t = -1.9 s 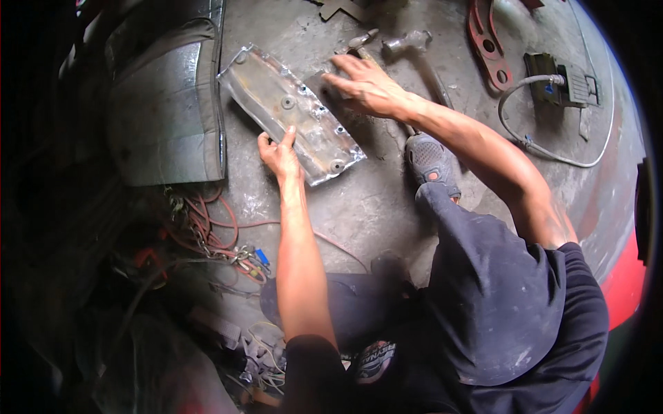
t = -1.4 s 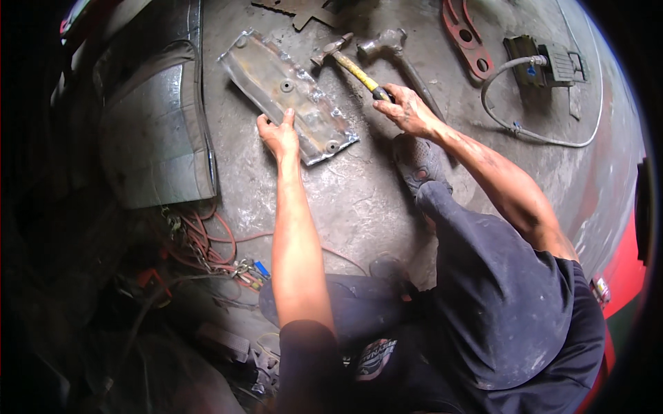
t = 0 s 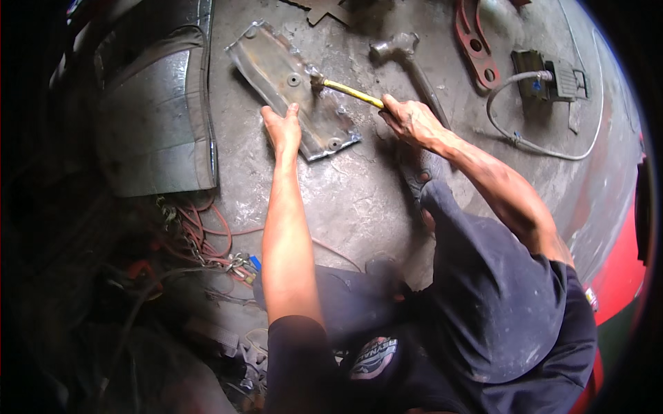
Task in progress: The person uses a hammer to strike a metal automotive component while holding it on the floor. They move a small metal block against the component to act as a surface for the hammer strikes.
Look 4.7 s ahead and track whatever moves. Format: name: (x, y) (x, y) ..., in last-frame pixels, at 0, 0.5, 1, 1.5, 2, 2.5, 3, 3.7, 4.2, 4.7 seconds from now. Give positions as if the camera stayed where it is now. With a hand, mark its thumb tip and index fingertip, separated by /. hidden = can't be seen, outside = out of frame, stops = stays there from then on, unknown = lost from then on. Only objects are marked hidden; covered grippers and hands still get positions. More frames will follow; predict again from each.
rectangular sheet metal panel: (294, 90) (295, 87) (295, 87) (288, 90) (294, 87) (303, 93) (305, 94) (317, 110) stops
yellow-handled ball-peen hammer: (351, 92) (354, 97) (355, 95) (337, 85) (355, 75) (349, 92) (346, 89) (343, 80) (345, 68) (343, 74)
left hand: (295, 101)/(274, 104) (295, 102)/(274, 104) (292, 100)/(274, 103) (291, 101)/(272, 102) (296, 100)/(277, 103) (304, 107)/(286, 108) (305, 107)/(286, 108) (318, 128)/(298, 128) stops
right hand: (385, 113)/(390, 105) (385, 113)/(391, 106) (384, 114)/(390, 108) (378, 114)/(382, 102) (382, 106)/(386, 98) (382, 115)/(376, 94) (383, 109)/(368, 87) (383, 109)/(370, 81) (383, 101)/(370, 70) (381, 106)/(365, 77)

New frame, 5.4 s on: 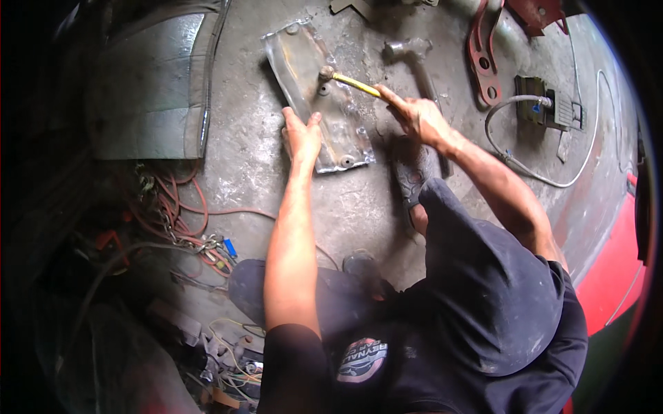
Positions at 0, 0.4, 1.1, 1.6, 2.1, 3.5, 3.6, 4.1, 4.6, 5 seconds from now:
rectangular sheet metal panel: (319, 98) (319, 99) (320, 109) (322, 112) (318, 76) (321, 79) (314, 80) (311, 70) (310, 61) (310, 60)
yellow-handled ball-peen hammer: (355, 85) (359, 82) (346, 75) (352, 68) (364, 84) (346, 80) (337, 72) (347, 70) (364, 61) (365, 62)
left hand: (317, 114)/(296, 110) (314, 116)/(293, 111) (319, 125)/(298, 122) (321, 128)/(300, 122) (318, 112)/(303, 115) (325, 112)/(320, 127) (322, 112)/(317, 126) (313, 101)/(306, 116) (307, 98)/(305, 109) (312, 105)/(308, 104)
right hand: (392, 109)/(378, 82) (391, 107)/(378, 80) (384, 103)/(371, 77) (387, 91)/(376, 67) (393, 117)/(384, 92) (374, 108)/(367, 82) (372, 107)/(365, 78) (382, 103)/(373, 74) (392, 96)/(387, 71) (396, 102)/(391, 71)

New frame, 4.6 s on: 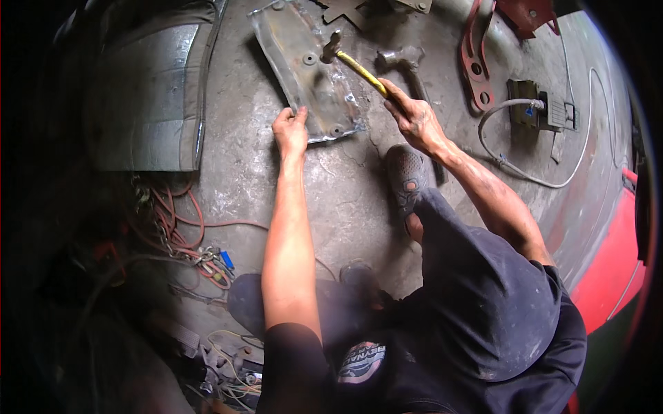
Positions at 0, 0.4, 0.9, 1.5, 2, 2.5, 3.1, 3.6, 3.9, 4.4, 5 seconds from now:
rectangular sheet metal panel: (307, 70) (306, 70) (304, 77) (290, 58) (290, 60) (293, 57) (289, 63) (285, 58) (282, 58) (276, 38) (284, 59)
yellow-handled ball-peen hammer: (360, 70) (361, 71) (353, 57) (359, 74) (366, 69) (355, 76) (355, 83) (360, 62) (366, 64) (380, 70) (360, 70)
left hand: (304, 108)/(302, 119) (309, 115)/(305, 114) (310, 120)/(305, 124) (301, 97)/(295, 99) (300, 102)/(295, 106) (303, 100)/(297, 107) (295, 102)/(287, 105) (291, 96)/(281, 97) (283, 96)/(279, 95) (273, 78)/(270, 76) (285, 99)/(278, 103)
right hand: (388, 105)/(383, 80) (392, 111)/(387, 81) (387, 97)/(381, 65) (390, 111)/(386, 85) (383, 107)/(376, 71) (384, 108)/(375, 81) (388, 112)/(379, 87) (387, 107)/(382, 72) (389, 101)/(385, 76) (397, 107)/(396, 82) (381, 106)/(378, 71)

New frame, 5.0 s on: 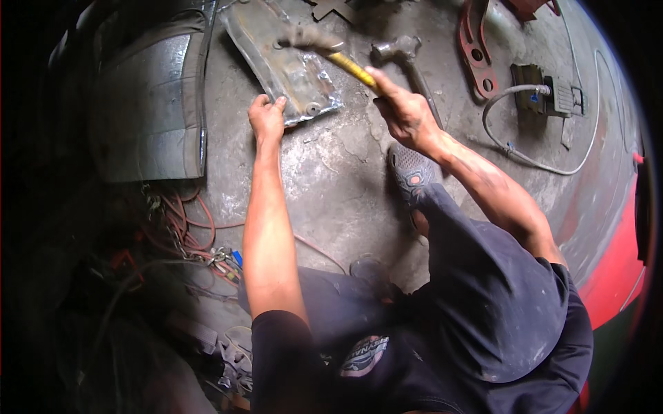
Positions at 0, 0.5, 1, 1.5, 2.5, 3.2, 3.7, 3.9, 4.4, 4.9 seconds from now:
rectangular sheet metal panel: (280, 60) (286, 57) (280, 56) (284, 55) (290, 56) (287, 67) (286, 60) (288, 60) (282, 78) (282, 78)
yellow-handled ball-peen hammer: (351, 68) (351, 85) (341, 78) (351, 97) (330, 80) (315, 67) (348, 69) (384, 95) (397, 121) (392, 82)
left hand: (285, 100)/(278, 104) (288, 93)/(281, 94) (284, 92)/(276, 95) (294, 88)/(289, 93) (300, 95)/(295, 102) (297, 97)/(291, 102) (299, 99)/(292, 104) (300, 101)/(292, 104) (275, 120)/(259, 99) unknown
right hand: (376, 103)/(368, 68) (389, 111)/(377, 85) (382, 107)/(368, 79) (387, 116)/(373, 93) (372, 106)/(357, 80) (365, 98)/(351, 67) (381, 98)/(377, 76) (402, 128)/(401, 105) (394, 152)/(396, 129) (396, 102)/(395, 89)

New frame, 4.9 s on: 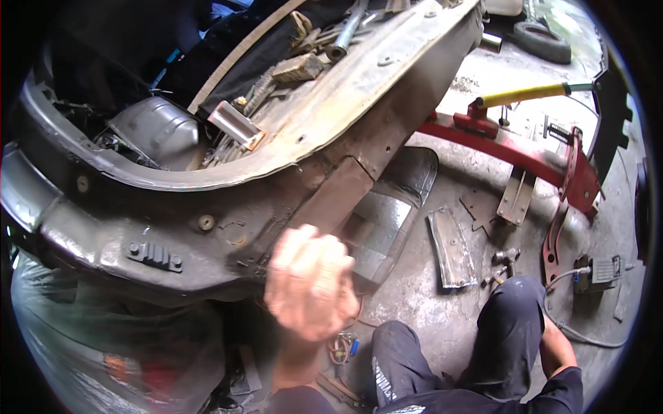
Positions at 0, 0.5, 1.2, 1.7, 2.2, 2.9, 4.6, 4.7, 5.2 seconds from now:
yellow-handled ball-peen hammer: (501, 274) (501, 274) (501, 274) (501, 274) (501, 274) (501, 274) (501, 274) (501, 274) (499, 288)
left hand: (352, 251)/(342, 241) (282, 202)/(263, 184) (272, 216)/(279, 191) unknown
right hand: (496, 288)/(499, 281) (497, 258)/(500, 259) (498, 256)/(499, 254) (508, 264)/(512, 263) (509, 260)/(512, 259) (500, 264)/(504, 261) (509, 266)/(512, 264) (510, 270)/(513, 269) (508, 310)/(508, 308)

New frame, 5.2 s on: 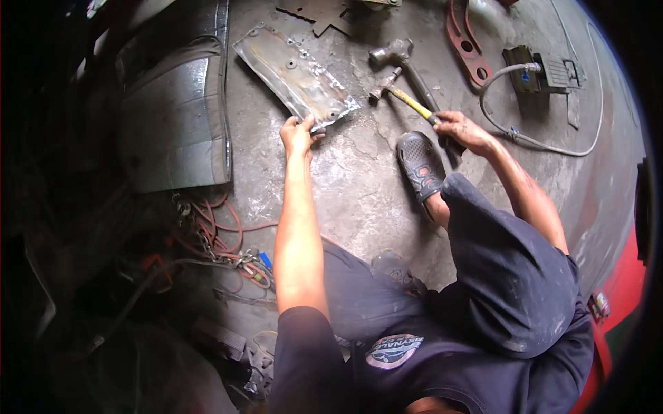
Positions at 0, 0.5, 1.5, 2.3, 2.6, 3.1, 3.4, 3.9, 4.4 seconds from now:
rectangular sheet metal panel: (294, 76) (278, 81) (311, 78) (313, 83) (311, 80) (308, 82) (308, 78) (308, 75) (307, 83)
yellow-handled ball-peen hammer: (410, 103) (407, 100) (359, 105) (335, 96) (319, 90) (313, 86) (336, 98) (335, 104) (341, 94)
left hand: (312, 114)/(310, 115) (281, 123)/(279, 117) (326, 119)/(319, 127) (325, 120)/(319, 130) (327, 118)/(321, 127) (321, 118)/(316, 129) (327, 116)/(322, 126) (325, 116)/(320, 128) (320, 121)/(315, 135)
right hand: (437, 128)/(432, 123) (424, 136)/(419, 129) (397, 125)/(394, 108) (382, 113)/(369, 87) (380, 109)/(364, 85) (377, 107)/(362, 83) (391, 115)/(380, 96) (390, 121)/(380, 102) (390, 114)/(380, 92)

